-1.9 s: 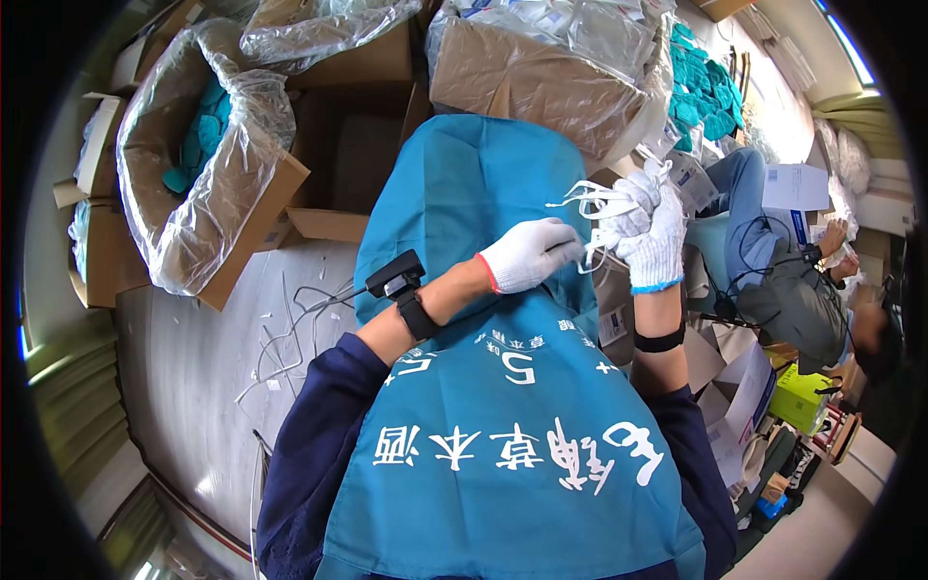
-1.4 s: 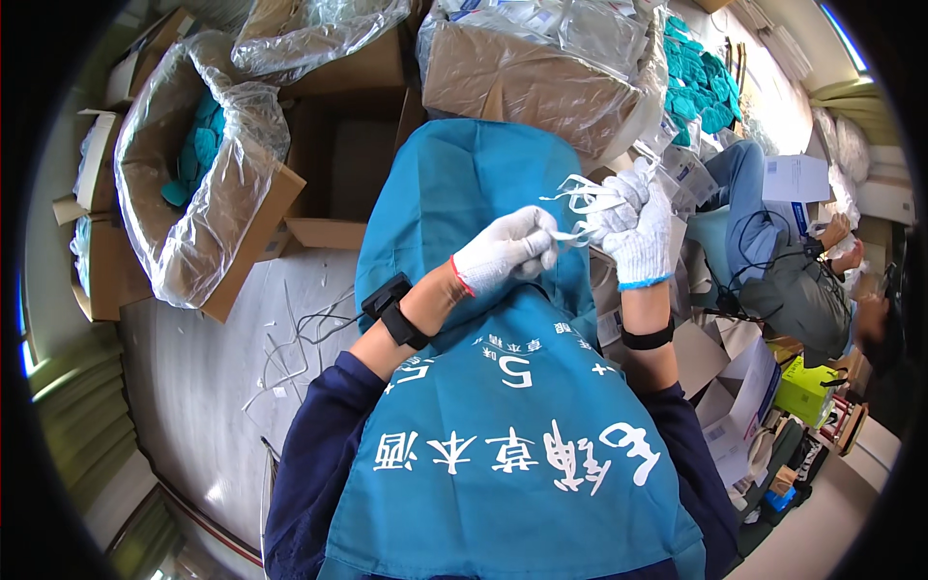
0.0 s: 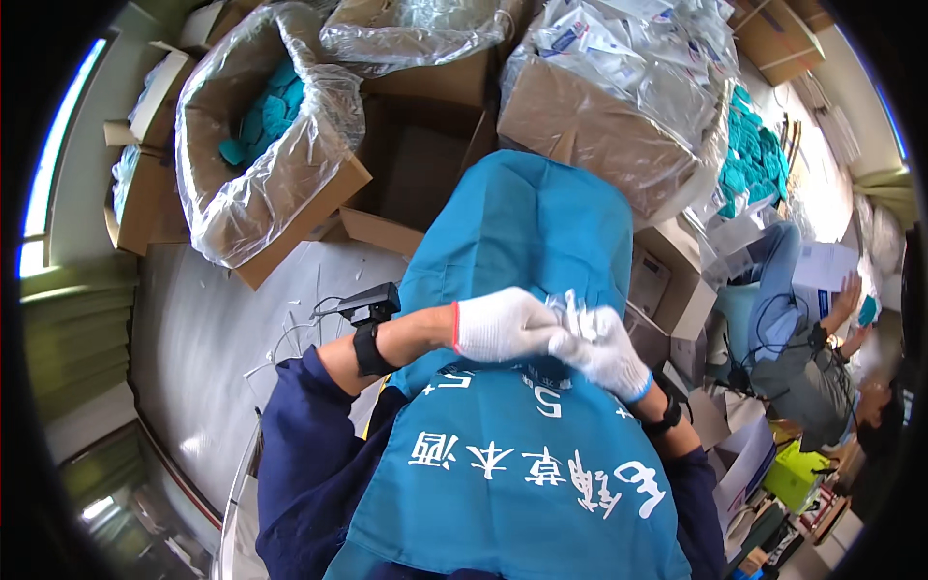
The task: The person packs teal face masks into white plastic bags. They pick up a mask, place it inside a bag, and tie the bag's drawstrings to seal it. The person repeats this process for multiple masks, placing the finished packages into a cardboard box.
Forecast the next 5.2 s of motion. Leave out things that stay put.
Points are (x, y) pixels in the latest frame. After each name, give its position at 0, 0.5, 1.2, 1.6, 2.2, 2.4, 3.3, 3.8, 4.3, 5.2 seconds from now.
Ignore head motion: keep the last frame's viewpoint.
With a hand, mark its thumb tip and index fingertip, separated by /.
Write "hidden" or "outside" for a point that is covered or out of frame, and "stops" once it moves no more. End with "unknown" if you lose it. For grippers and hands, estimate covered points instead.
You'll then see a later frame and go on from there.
bundle of white elastic straps: (567, 316) (531, 357) (608, 265) (581, 255) (473, 147) (418, 1) hidden hidden hidden hidden
white plastic mask packaging: hidden hidden hidden hidden hidden hidden (650, 275) (640, 290) (640, 289) (658, 255)
left hand: (558, 339)/(543, 344) (434, 321)/(410, 324) (581, 274)/(586, 261) (569, 255)/(577, 240) (478, 135)/(487, 146) (421, 15)/(421, 11) (507, 162)/(506, 155) (513, 162)/(507, 159) (520, 161)/(512, 159) (591, 170)/(586, 135)
right hand: (550, 340)/(571, 353) (539, 376)/(545, 383) (626, 242)/(619, 272) (599, 238)/(589, 242) (567, 260)/(539, 262) (588, 267)/(569, 268) (633, 278)/(643, 286) (628, 298)/(627, 306) (636, 295)/(637, 300) (674, 273)/(677, 249)

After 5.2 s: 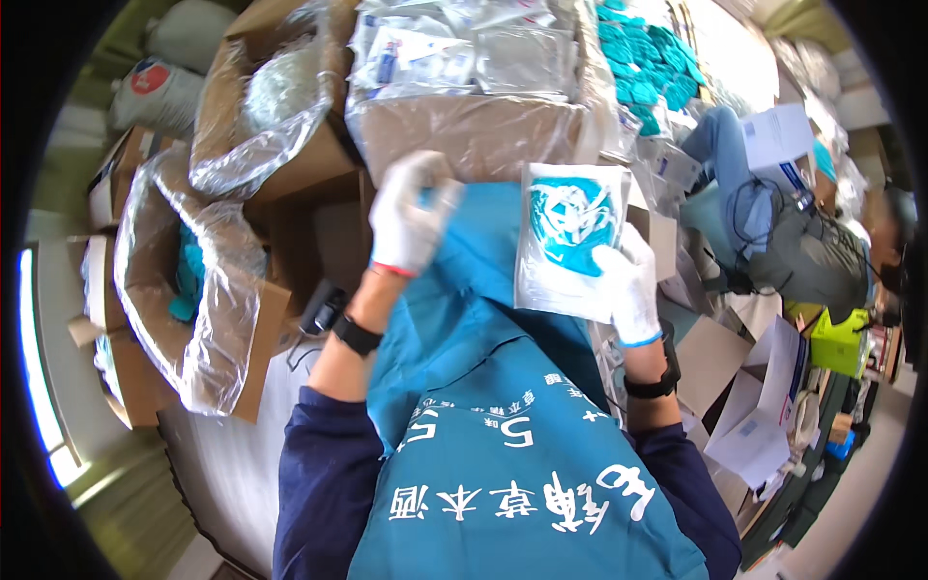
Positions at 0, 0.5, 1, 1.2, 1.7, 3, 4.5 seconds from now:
white plastic mask packaging: (571, 239) (433, 326) (446, 330) (445, 329) (430, 329) (443, 345) (457, 330)
teal face masks: (570, 225) hidden hidden hidden hidden hidden (450, 291)
left hand: (455, 196)/(436, 162) (443, 296)/(443, 275) (461, 309)/(458, 267) (455, 309)/(455, 274) (461, 335)/(463, 329) (446, 320)/(431, 328) (387, 320)/(382, 319)
right hand: (594, 252)/(589, 222) (490, 263)/(486, 254) (493, 274)/(486, 254) (485, 277)/(482, 257) (468, 322)/(476, 315) (453, 253)/(465, 233) (466, 252)/(456, 256)

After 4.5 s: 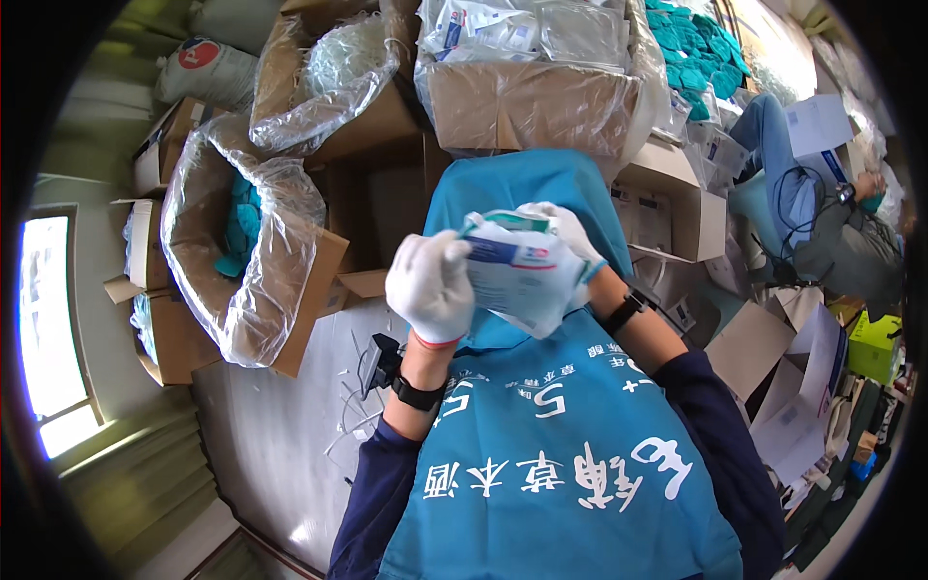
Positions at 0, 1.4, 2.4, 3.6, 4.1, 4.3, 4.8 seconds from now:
white plastic mask packaging: (522, 271) (506, 223) outside hidden hidden hidden hidden
teal face masks: (518, 232) (373, 282) (425, 245) (449, 242) (468, 254) (462, 256) (468, 209)
left hand: (463, 234)/(456, 239) (351, 214)/(361, 205) (397, 233)/(401, 230) (421, 232)/(428, 223) (437, 212)/(445, 218) (394, 223)/(433, 233) (426, 202)/(439, 200)
right hand: (530, 205)/(520, 210) (549, 262)/(547, 248) (544, 25)/(526, 17) (486, 204)/(477, 177) (498, 253)/(488, 234) (487, 270)/(477, 254) (493, 219)/(485, 206)

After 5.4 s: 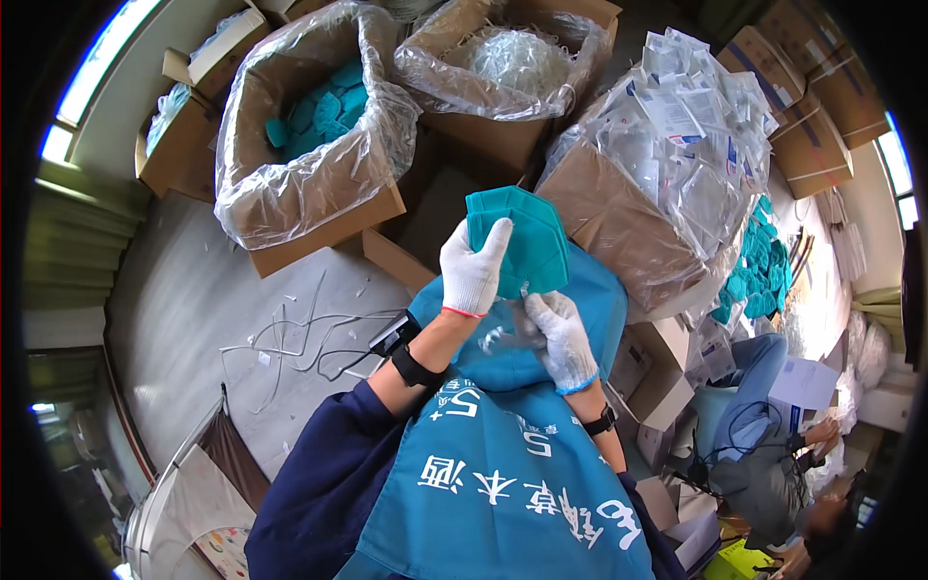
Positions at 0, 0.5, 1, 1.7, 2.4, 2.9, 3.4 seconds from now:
teal face masks: (522, 241) (533, 251) (565, 265) (512, 279) (522, 254) (522, 241) (534, 327)
bundle of white elastic straps: hidden hidden hidden hidden (532, 300) (532, 310) (581, 262)
left hand: (507, 223)/(510, 222) (529, 240)/(531, 235) (558, 301)/(557, 291) (522, 301)/(525, 288) (504, 237)/(516, 231) (509, 223)/(510, 224) (544, 335)/(552, 330)
right hand: (530, 297)/(522, 313) (553, 299)/(535, 319) (593, 235)/(591, 246) (679, 192)/(668, 191) (557, 255)/(570, 273) (572, 258)/(570, 288) (613, 249)/(600, 248)

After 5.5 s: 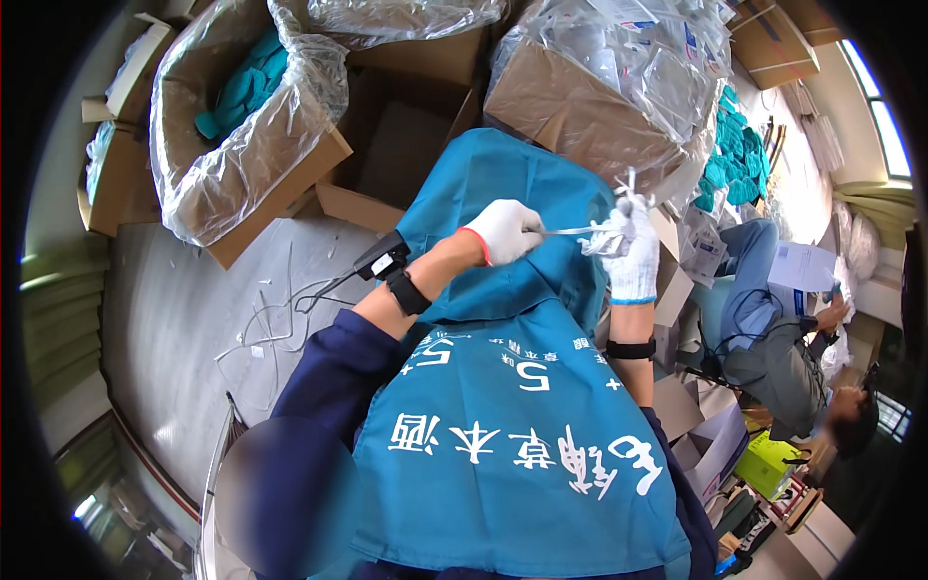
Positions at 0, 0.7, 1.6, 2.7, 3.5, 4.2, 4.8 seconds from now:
bundle of white elastic straps: (609, 229) (601, 229) (644, 236) (616, 203) (631, 219) (588, 219) (633, 210)
left hand: (540, 236)/(540, 234) (579, 214)/(574, 235) (577, 204)/(591, 217) (583, 224)/(573, 250) (583, 231)/(584, 212) (578, 217)/(568, 237) (586, 203)/(553, 234)
right hand: (632, 200)/(623, 202) (629, 192)/(627, 222) (686, 200)/(680, 233) (616, 183)/(605, 205) (665, 176)/(660, 206) (575, 213)/(588, 214) (672, 195)/(666, 205)

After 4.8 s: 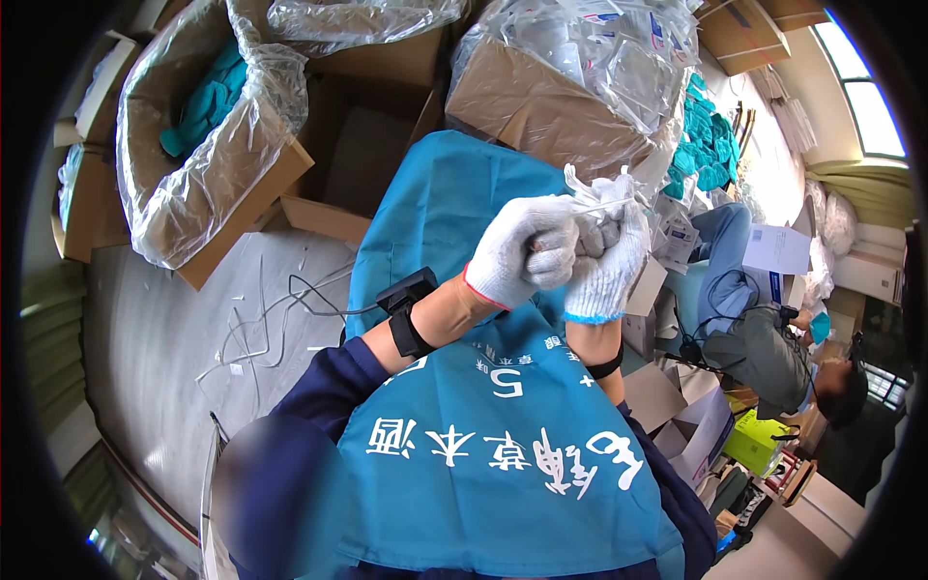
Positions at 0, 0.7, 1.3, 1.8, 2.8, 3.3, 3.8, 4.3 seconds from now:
bundle of white elastic straps: (597, 207) (584, 215) (573, 220) (585, 223) (529, 310) (564, 249) (503, 196) (388, 30)
left hand: (547, 205)/(515, 239) (556, 237)/(554, 208) (554, 217)/(546, 200) (516, 213)/(506, 243) (491, 313)/(471, 329) (335, 141)/(344, 152) (502, 203)/(494, 186) (411, 13)/(390, 26)
right hand: (638, 188)/(632, 199) (615, 166)/(617, 205) (590, 174)/(597, 206) (589, 207)/(589, 228) (565, 269)/(562, 285) (608, 232)/(610, 232) (550, 202)/(499, 187) (575, 247)/(543, 246)

